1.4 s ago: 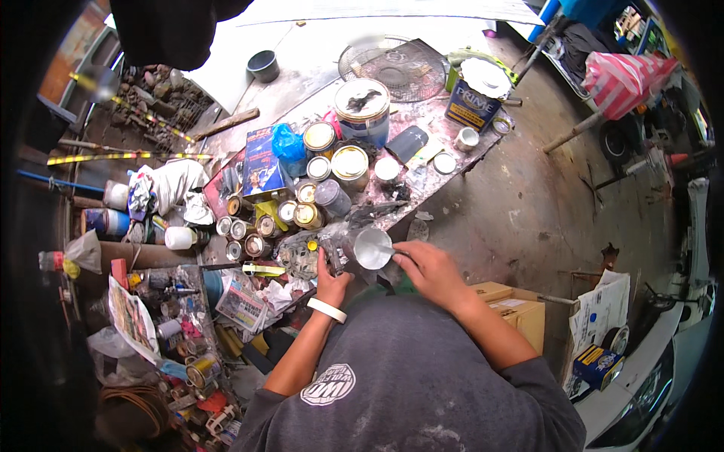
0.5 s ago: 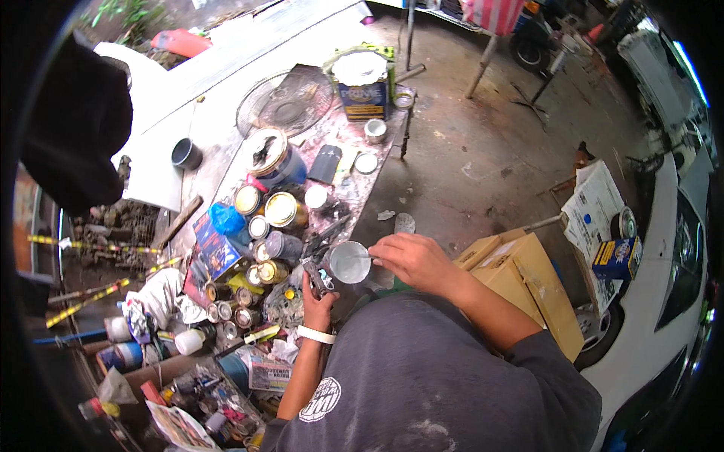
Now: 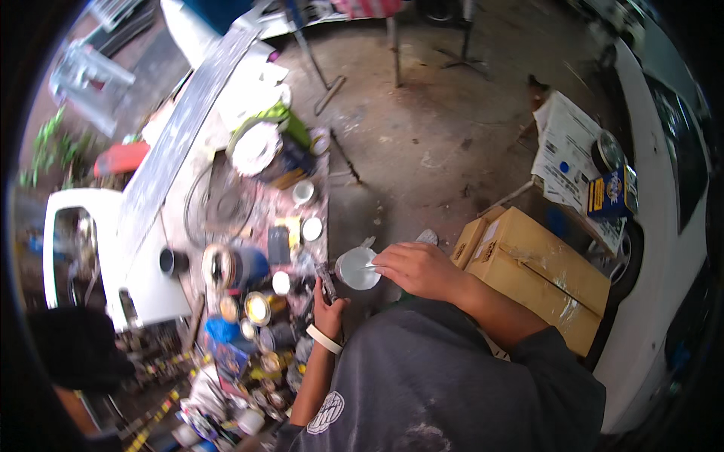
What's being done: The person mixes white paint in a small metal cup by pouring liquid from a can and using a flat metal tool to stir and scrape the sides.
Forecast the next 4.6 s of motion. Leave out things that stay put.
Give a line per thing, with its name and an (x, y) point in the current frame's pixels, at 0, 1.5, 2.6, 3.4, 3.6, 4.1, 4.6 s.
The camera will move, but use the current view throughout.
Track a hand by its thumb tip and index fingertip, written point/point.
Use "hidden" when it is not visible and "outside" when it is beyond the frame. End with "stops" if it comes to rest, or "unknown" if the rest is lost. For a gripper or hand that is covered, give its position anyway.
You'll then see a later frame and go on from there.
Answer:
spray gun with metal cup: (351, 270) (563, 127) (579, 159) (584, 163) (584, 163) (584, 169) (573, 142)
flat metal stirring tool: (371, 267) (577, 126) (600, 166) (608, 171) (609, 171) (608, 179) (586, 141)
blue and yellow rectangular Prime can: (611, 193) (611, 193) (613, 162) (612, 170) (612, 172) (611, 177) (604, 179)
left hand: (344, 302)/(321, 277) (548, 114)/(551, 121) (566, 149)/(560, 144) (571, 154)/(564, 147) (573, 154)/(564, 147) (572, 159)/(563, 154) (561, 130)/(557, 130)
right hand: (382, 273)/(379, 262) (609, 208)/(631, 201) (614, 173)/(620, 159) (618, 179)/(618, 167) (617, 182)/(618, 170) (614, 190)/(621, 177) (604, 190)/(626, 190)

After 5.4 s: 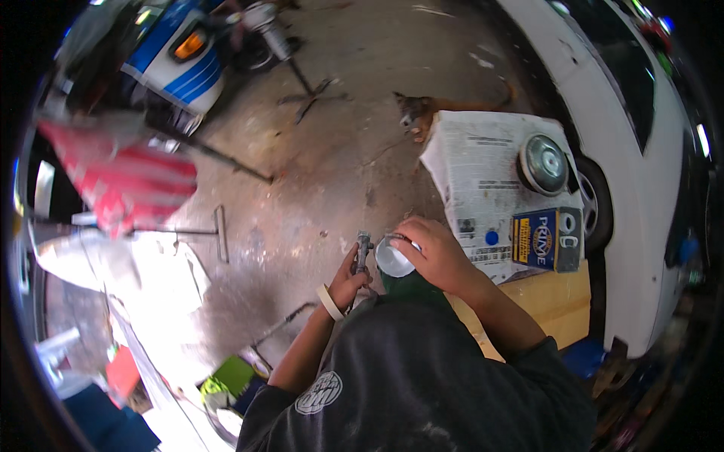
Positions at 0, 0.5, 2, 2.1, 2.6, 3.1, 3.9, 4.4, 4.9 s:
spray gun with metal cup: (388, 255) (340, 295) (317, 334) (315, 342) (329, 384) (346, 424) (352, 446) outside outside
flat metal stirring tool: (398, 238) (327, 321) (282, 371) (290, 386) (306, 427) outside outside outside outside
left hand: (366, 277)/(357, 245) (333, 324)/(320, 299) (326, 360)/(320, 351) (328, 365)/(322, 357) (352, 396)/(345, 392) (369, 429)/(365, 427) (374, 450)/(372, 450) outside outside
right hand: (401, 249)/(398, 232) (337, 323)/(330, 318) (294, 370)/(287, 370) (297, 380)/(290, 381) (310, 421)/(305, 425) outside outside outside outside

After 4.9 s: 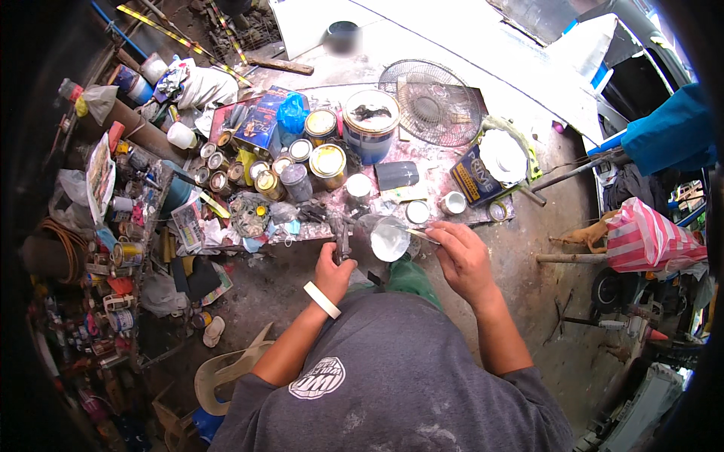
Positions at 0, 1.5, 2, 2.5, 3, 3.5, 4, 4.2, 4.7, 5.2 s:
spray gun with metal cup: (378, 237) (386, 252) (386, 253) (390, 253) (393, 251) (416, 236) (429, 228) (427, 229) (410, 229) (409, 229)
flat metal stirring tool: (422, 235) (399, 268) (402, 252) (412, 253) (422, 254) (474, 240) (483, 237) (493, 225) (501, 220) (495, 231)
left hand: (352, 261)/(344, 250) (361, 272)/(363, 263) (360, 272)/(363, 265) (363, 269)/(365, 262) (367, 267)/(367, 259) (390, 254)/(390, 246) (406, 240)/(408, 231) (405, 241)/(406, 231) (392, 241)/(394, 233) (392, 240)/(393, 232)
right hand: (437, 245)/(432, 233) (413, 274)/(409, 265) (416, 266)/(413, 258) (423, 264)/(422, 257) (432, 263)/(431, 253) (491, 255)/(493, 244) (513, 242)/(507, 240) (528, 239)/(523, 237) (531, 232)/(527, 230) (522, 244)/(518, 243)

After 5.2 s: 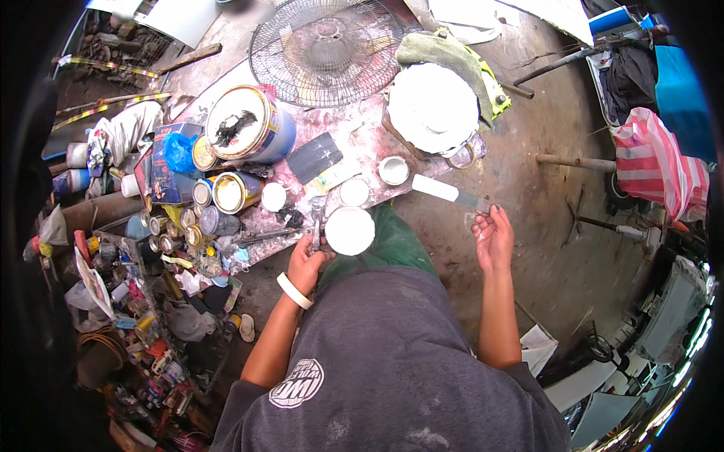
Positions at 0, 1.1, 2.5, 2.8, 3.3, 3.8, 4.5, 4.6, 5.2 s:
spray gun with metal cup: (343, 229) (334, 230) (345, 243) (347, 241) (348, 242) stops
flat metal stirring tool: (455, 195) (353, 268) (324, 289) (327, 289) (337, 292) (344, 297) (335, 307) (341, 302) (339, 294)
left hand: (325, 253)/(325, 239) (315, 261)/(305, 250) (322, 270)/(324, 255) stops
right hand: (495, 207)/(490, 205) (368, 277)/(363, 266) (344, 300)/(335, 297) (351, 299)/(341, 296) (357, 298)/(349, 295) (362, 300)/(352, 297) (357, 306)/(349, 303) (357, 305)/(349, 302) (365, 299)/(354, 297)

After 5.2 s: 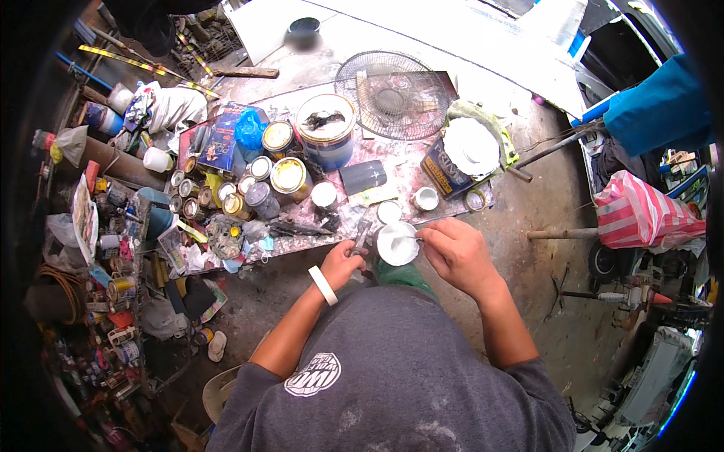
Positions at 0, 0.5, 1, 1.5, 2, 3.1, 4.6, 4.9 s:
spray gun with metal cup: (389, 243) (386, 238) (378, 232) (377, 232) (374, 234) (373, 234) (383, 230) (388, 232)
flat metal stirring tool: (407, 238) (414, 250) (414, 233) (415, 226) (410, 240) (404, 257) (455, 234) (450, 229)
left hand: (361, 261)/(364, 252) (354, 257)/(350, 246) (351, 256)/(346, 247) (349, 255)/(346, 244) (348, 256)/(343, 245) (349, 257)/(343, 248) (356, 256)/(359, 254) (361, 259)/(365, 259)
right hand: (425, 248)/(422, 238) (428, 259)/(426, 246) (427, 247)/(425, 235) (431, 238)/(428, 225) (428, 250)/(424, 237) (421, 265)/(418, 254) (493, 240)/(485, 231) (503, 239)/(495, 228)

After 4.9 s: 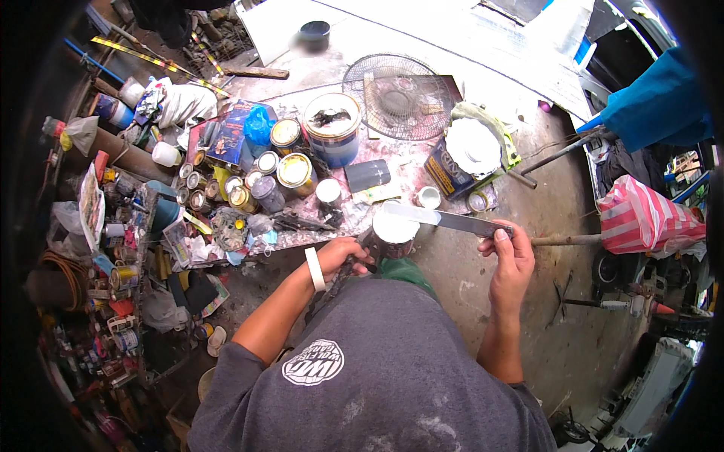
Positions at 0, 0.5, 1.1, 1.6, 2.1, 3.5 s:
spray gun with metal cup: (389, 227) (383, 225) (386, 219) (360, 217) (343, 231) (485, 298)
flat metal stirring tool: (448, 220) (453, 215) (442, 223) (432, 200) (427, 199) hidden
left hand: (361, 252)/(365, 253) (358, 250)/(362, 250) (360, 242)/(365, 238) (346, 241)/(352, 230) (335, 249)/(340, 234) (472, 292)/(475, 294)
right hand: (501, 231)/(493, 221) (504, 229)/(496, 218) (482, 225)/(474, 219) (452, 215)/(449, 212) (423, 235)/(427, 232) (510, 339)/(532, 345)

